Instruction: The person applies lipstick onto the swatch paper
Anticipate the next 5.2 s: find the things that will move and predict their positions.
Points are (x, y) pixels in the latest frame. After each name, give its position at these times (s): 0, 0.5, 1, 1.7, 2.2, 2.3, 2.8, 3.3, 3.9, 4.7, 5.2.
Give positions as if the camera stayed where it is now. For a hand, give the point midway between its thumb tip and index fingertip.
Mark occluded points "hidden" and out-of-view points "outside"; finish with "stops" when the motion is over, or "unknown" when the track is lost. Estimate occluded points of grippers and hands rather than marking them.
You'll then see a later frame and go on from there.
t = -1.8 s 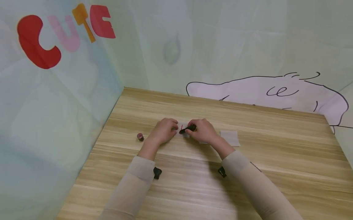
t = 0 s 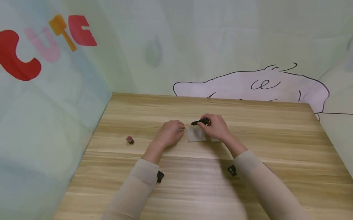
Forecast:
black lipstick tube: (201, 122) (206, 124) (204, 125) (200, 126) (200, 126) (200, 127) (201, 128) (201, 128) (201, 130) stops
left hand: (178, 130) (185, 135) stops
right hand: (192, 123) (197, 124) (195, 125) (191, 126) (191, 127) (192, 127) (192, 129) (192, 129) (192, 131) stops

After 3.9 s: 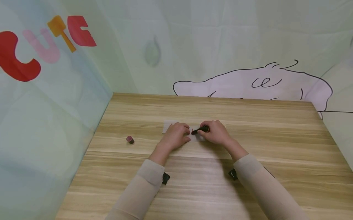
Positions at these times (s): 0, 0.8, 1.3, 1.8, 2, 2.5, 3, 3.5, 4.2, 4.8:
black lipstick tube: (201, 130) (201, 131) (201, 131) (210, 124) (213, 123) (221, 123) (229, 125) (229, 125) (225, 125) (223, 125)
left hand: (184, 135) (184, 135) (184, 135) (186, 133) (188, 132) (196, 133) (207, 133) stops
right hand: (192, 130) (192, 133) (192, 132) (202, 124) (204, 123) (213, 123) (220, 124) (220, 124) (216, 125) (215, 125)

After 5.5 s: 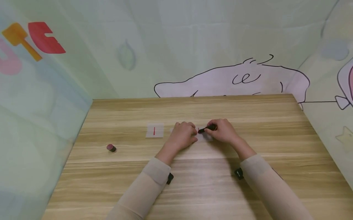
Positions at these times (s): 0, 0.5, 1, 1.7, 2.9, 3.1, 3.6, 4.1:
black lipstick tube: (207, 128) (210, 130) (211, 130) (212, 123) (198, 122) (196, 123) (188, 128) (183, 130)
left hand: (191, 136) (191, 136) (191, 136) (187, 132) (173, 127) (172, 128) (176, 130) (174, 131)
right hand: (199, 129) (200, 132) (202, 130) (203, 124) (192, 122) (189, 123) (180, 128) (176, 131)

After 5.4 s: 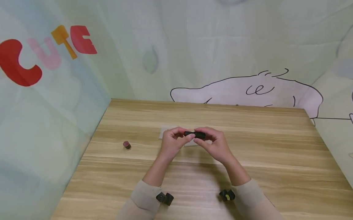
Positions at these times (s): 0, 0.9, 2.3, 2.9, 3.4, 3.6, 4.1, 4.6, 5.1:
black lipstick tube: (195, 134) (198, 134) (203, 135) (205, 136) (205, 136) (206, 136) (208, 134) (211, 132) (214, 131)
dark pink lipstick cap: (127, 145) (127, 145) (127, 145) (126, 146) (126, 147) (127, 147) (132, 138) (153, 127) (167, 126)
left hand: (185, 134) (165, 138) (125, 138) (127, 143) (128, 145) (126, 147) (131, 137) (150, 128) (163, 128)
right hand: (188, 135) (190, 135) (195, 136) (197, 136) (198, 136) (198, 136) (199, 134) (203, 132) (205, 131)

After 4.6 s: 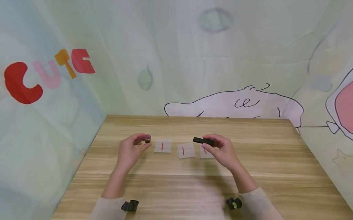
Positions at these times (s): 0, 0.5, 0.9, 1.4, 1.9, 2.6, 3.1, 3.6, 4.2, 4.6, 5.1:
black lipstick tube: (204, 141) (206, 140) (204, 140) (201, 143) (199, 145) (199, 146) (200, 146) (204, 148) (210, 145) (219, 143) (225, 144)
dark pink lipstick cap: (147, 139) (161, 137) (170, 139) (180, 143) (183, 145) (188, 147) (190, 146) (198, 144) (209, 142) (220, 141) (226, 142)
left hand: (144, 140) (158, 138) (165, 141) (175, 144) (178, 147) (183, 149) (185, 148) (194, 145) (206, 144) (216, 142) (221, 143)
right hand: (195, 142) (198, 140) (197, 140) (193, 143) (190, 146) (186, 147) (188, 147) (191, 147) (199, 146) (209, 145) (216, 146)

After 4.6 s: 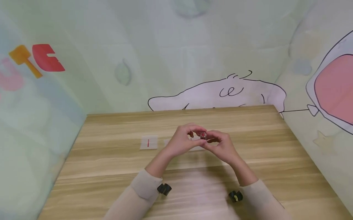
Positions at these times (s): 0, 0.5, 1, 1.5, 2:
black lipstick tube: (204, 137) (210, 137) (212, 137) stops
dark pink lipstick cap: (203, 134) (209, 135) (212, 136) stops
left hand: (200, 137) (206, 137) stops
right hand: (194, 139) (201, 139) stops

